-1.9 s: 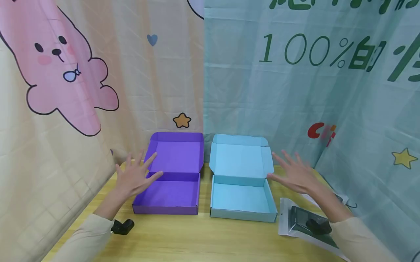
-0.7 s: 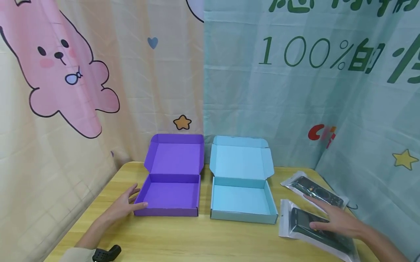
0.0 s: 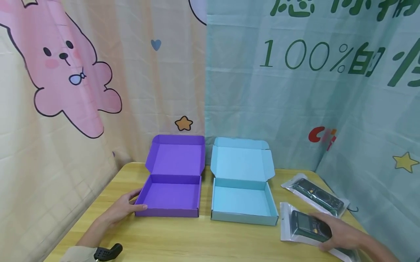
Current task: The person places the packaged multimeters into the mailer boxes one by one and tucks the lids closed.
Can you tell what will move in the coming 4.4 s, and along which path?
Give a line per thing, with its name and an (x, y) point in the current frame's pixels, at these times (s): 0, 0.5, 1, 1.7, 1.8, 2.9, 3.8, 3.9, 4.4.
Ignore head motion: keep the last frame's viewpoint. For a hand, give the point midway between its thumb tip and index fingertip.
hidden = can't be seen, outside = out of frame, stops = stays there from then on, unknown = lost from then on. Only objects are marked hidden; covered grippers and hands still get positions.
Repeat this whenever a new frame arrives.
multimeter in clear bag: (319, 231) (319, 229) (323, 222) (303, 194) (296, 187) (252, 174) (221, 171) (216, 172) (197, 176)
right hand: (313, 231) (313, 229) (318, 220) (297, 194) (289, 189) (249, 175) (217, 172) (213, 172) (194, 177)

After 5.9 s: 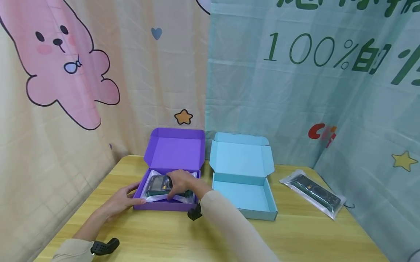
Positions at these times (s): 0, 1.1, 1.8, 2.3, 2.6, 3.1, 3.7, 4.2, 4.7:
left hand: (141, 192) (141, 191) (139, 156) (145, 155) (146, 156) (144, 159) (144, 161) (142, 168) (142, 173)
right hand: (164, 189) (167, 186) (194, 152) (202, 147) (200, 150) (197, 153) (197, 154) (195, 163) (194, 169)

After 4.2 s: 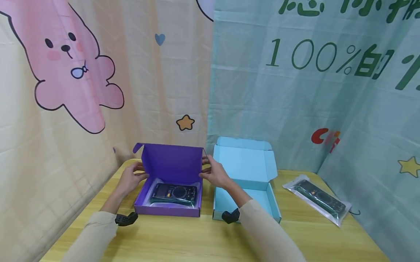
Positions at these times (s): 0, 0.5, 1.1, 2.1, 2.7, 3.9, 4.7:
purple mailer box: (171, 187) (170, 188) (170, 190) (169, 191) (168, 192) (169, 194) (169, 196)
left hand: (145, 171) (144, 176) (136, 171) (134, 181) (132, 192) (136, 195) (137, 199)
right hand: (198, 167) (197, 173) (195, 172) (195, 182) (194, 194) (194, 200) (179, 205)

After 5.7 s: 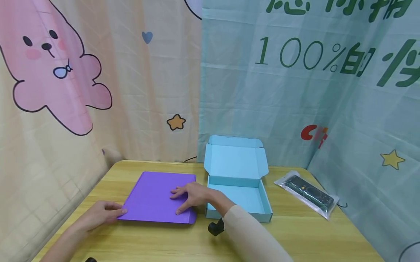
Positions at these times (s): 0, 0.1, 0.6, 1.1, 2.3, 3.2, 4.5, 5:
left hand: (121, 212) (120, 213) (120, 214) (121, 203) (142, 205) (142, 204) (135, 208) (135, 208)

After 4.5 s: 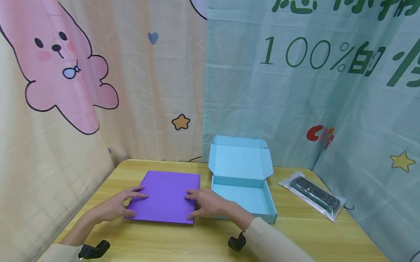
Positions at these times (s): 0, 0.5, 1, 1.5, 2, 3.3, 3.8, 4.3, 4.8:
purple mailer box: (166, 196) (167, 196) (167, 193) (164, 186) (161, 182) stops
left hand: (140, 207) (140, 207) (140, 205) (139, 197) (136, 193) (165, 170) (185, 170) (203, 180) (211, 193)
right hand: (183, 208) (185, 209) (186, 206) (182, 196) (177, 192) (209, 173) (230, 170) (252, 168) (278, 170)

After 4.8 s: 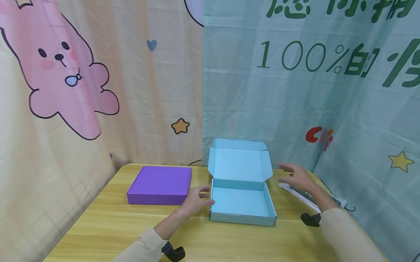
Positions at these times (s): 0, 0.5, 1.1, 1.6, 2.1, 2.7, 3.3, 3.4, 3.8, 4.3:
multimeter in clear bag: (313, 196) (313, 196) (313, 196) (312, 195) (313, 194) (316, 187) (314, 178) (312, 175) (299, 172) (286, 172)
right hand: (277, 172) (301, 182) (316, 191) (316, 198) (317, 196) (322, 189) (318, 181) (315, 180) (303, 177) (289, 176)

